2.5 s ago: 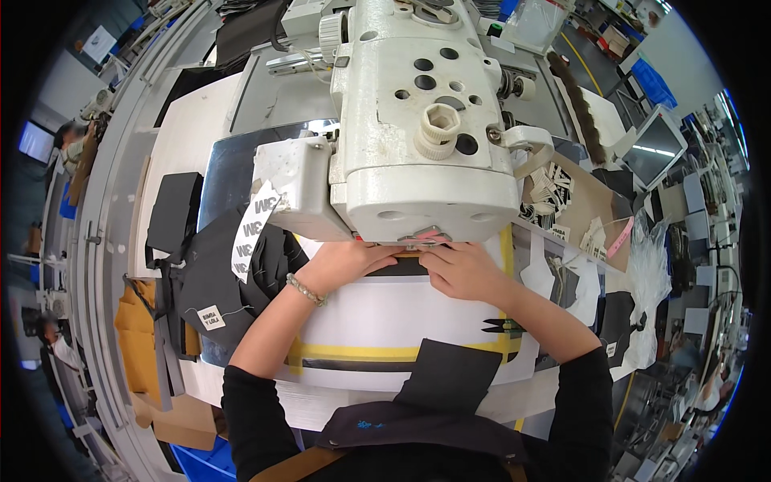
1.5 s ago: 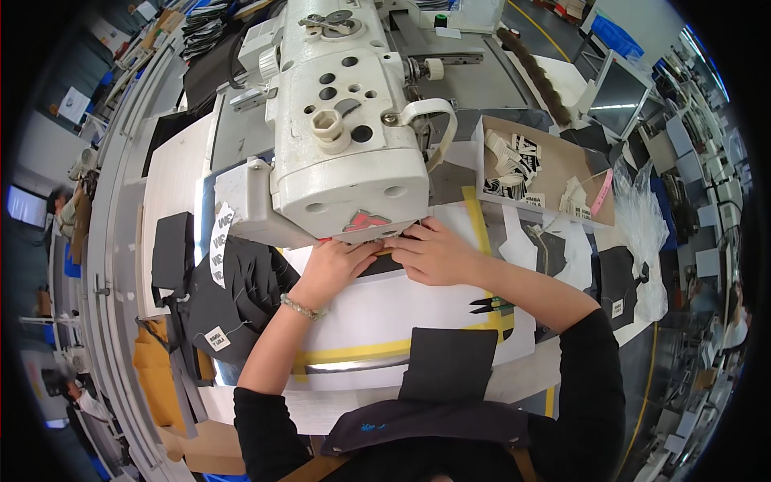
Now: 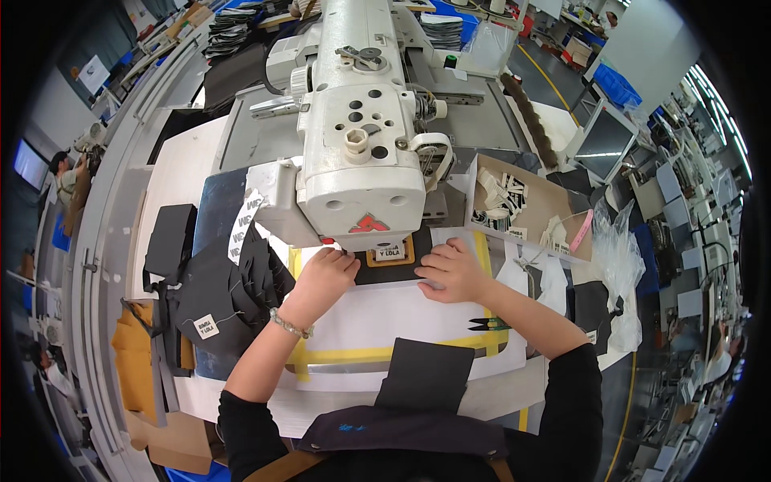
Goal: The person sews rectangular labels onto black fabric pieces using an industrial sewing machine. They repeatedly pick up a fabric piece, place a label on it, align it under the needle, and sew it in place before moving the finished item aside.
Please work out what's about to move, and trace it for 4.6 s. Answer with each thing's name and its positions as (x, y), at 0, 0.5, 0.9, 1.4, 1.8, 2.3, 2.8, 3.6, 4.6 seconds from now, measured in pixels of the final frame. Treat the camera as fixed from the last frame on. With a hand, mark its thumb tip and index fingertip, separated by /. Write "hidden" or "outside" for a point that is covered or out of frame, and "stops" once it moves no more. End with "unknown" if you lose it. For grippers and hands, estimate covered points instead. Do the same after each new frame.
black fabric piece with sewn label: (388, 266) (389, 264) (385, 274) (383, 297) (384, 297) (383, 296) (353, 329) (343, 331) (323, 329)
green and black thread snips: (489, 324) (489, 324) (490, 325) (491, 325) (492, 325) (518, 301) (397, 281) (386, 279) (458, 289)
left hand: (347, 281)/(354, 263) (364, 278)/(361, 277) (350, 313)/(357, 302) (347, 347)/(358, 334) (345, 347)/(359, 334) (341, 334)/(351, 323) (371, 385)/(378, 379) (351, 382)/(360, 375) (293, 305)/(284, 307)
right hand: (423, 284)/(424, 275) (420, 280)/(420, 264) (430, 299)/(420, 294) (442, 334)/(445, 319) (495, 337)/(498, 319) (515, 307)/(521, 301) (424, 288)/(407, 276) (403, 284)/(395, 273) (452, 298)/(447, 271)

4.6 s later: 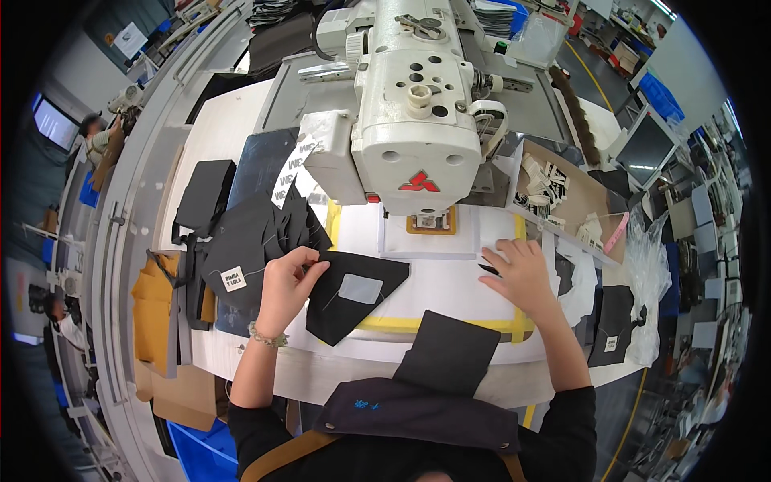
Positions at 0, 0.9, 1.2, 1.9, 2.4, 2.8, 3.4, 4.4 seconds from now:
black fabric piece with sewn label: (353, 293) (406, 293) (419, 309) (419, 305) (420, 307) (418, 309) stops
green and black thread snips: (492, 270) (507, 272) stops
left hand: (325, 265)/(317, 266) (346, 340)/(354, 340) (363, 346)/(374, 341) (398, 329)/(430, 323) (405, 332)/(425, 317) (385, 319)/(401, 298) (393, 354)/(401, 328) (389, 359)/(403, 345)
right hand: (484, 279)/(483, 250) (460, 329)/(452, 320) (477, 353)/(466, 341) (455, 342)/(443, 327) (450, 375)/(431, 361) (452, 379)/(440, 369) (462, 355)/(455, 343) (455, 358)/(454, 342)

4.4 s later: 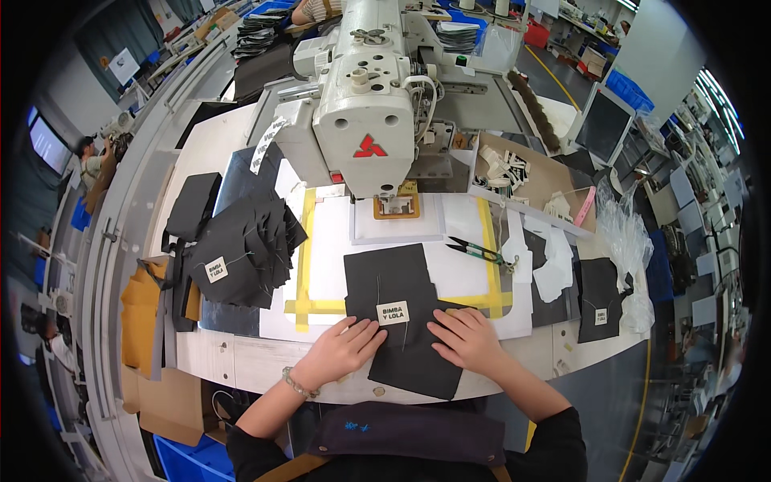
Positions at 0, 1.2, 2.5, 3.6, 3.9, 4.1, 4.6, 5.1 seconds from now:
black fabric piece with sewn label: (390, 294) (234, 243) stops
small white backing patch: hidden hidden (576, 259) (496, 271) (430, 282) (422, 282) (420, 262) (408, 233)
left hand: (369, 350)/(381, 333) (190, 287)/(195, 277) (402, 267)/(410, 263) (427, 288)/(435, 263) (419, 283)/(427, 266) (413, 277)/(424, 267) (402, 260)/(401, 260) (393, 254)/(398, 238)
right hand: (437, 345)/(433, 327) (436, 319)/(430, 312) (567, 265)/(572, 252) (493, 280)/(498, 266) (430, 291)/(435, 281) (432, 294)/(432, 282) (476, 272)/(473, 268) (486, 256)/(494, 229)

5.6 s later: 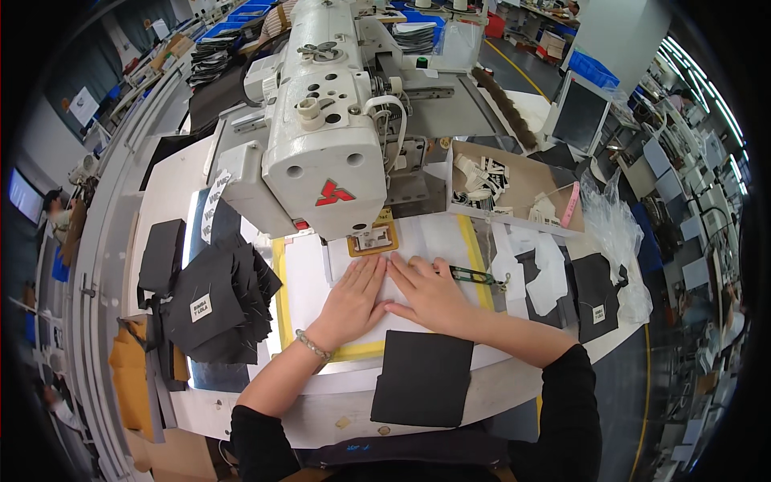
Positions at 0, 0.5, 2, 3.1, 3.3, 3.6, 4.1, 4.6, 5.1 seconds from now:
green and black thread snips: (467, 275) (467, 275) (467, 275) (467, 275) (467, 275) (463, 273) (499, 271) stops
small white backing patch: (384, 260) (375, 242) (377, 238) hidden hidden hidden (373, 238) stops
left hand: (385, 303)/(382, 259) (378, 297)/(371, 250) (367, 291)/(377, 256) (376, 269)/(383, 242) (372, 268)/(383, 242) (376, 266)/(388, 250) (451, 347)/(451, 343) (449, 344)/(449, 342) (413, 348)/(423, 343)
right hand: (390, 306)/(393, 265) (380, 297)/(386, 257) (377, 302)/(383, 262) (382, 306)/(384, 272) (421, 294)/(418, 266) (469, 291)/(471, 274) (500, 281)/(497, 274) (491, 313)/(487, 301) (448, 364)/(443, 353)

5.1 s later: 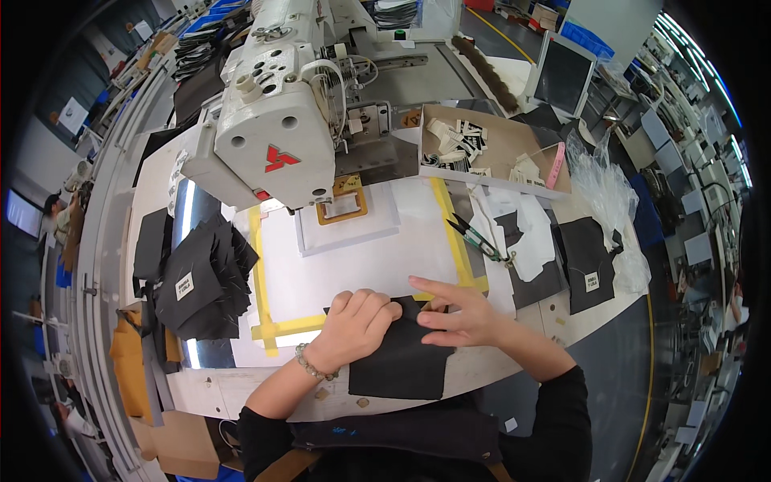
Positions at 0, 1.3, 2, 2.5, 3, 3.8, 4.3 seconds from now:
plain black fabric piece: (399, 346) (405, 293) (408, 249) (390, 226) (348, 218) stops
left hand: (386, 316)/(394, 310) (377, 344)/(390, 328) (366, 290)/(377, 275) (348, 266)/(359, 251) (326, 257)/(330, 237) (322, 268)/(315, 247) (319, 268)/(312, 246)
right hand: (423, 332)/(411, 319) (439, 308)/(417, 255) (448, 275)/(444, 213) (428, 251)/(425, 190) (395, 246)/(381, 230) (388, 242)/(382, 222) (389, 243)/(383, 223)

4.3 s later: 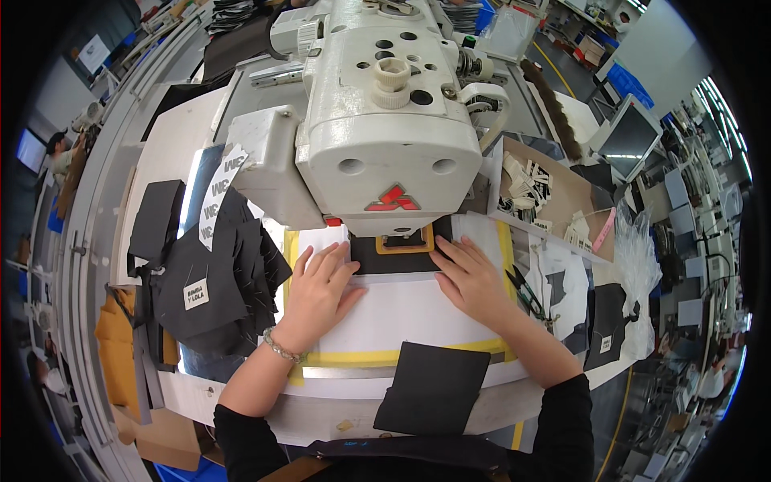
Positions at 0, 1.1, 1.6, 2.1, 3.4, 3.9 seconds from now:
left hand: (358, 291)/(355, 266) (353, 290)/(353, 274) (355, 288)/(359, 261) (354, 292)/(359, 273) (364, 292)/(370, 281) (357, 285)/(364, 279)
right hand: (439, 277)/(437, 256) (447, 268)/(447, 256) (450, 259)/(442, 240) (451, 279)/(441, 267) (545, 192)/(546, 174) (541, 192)/(543, 177)

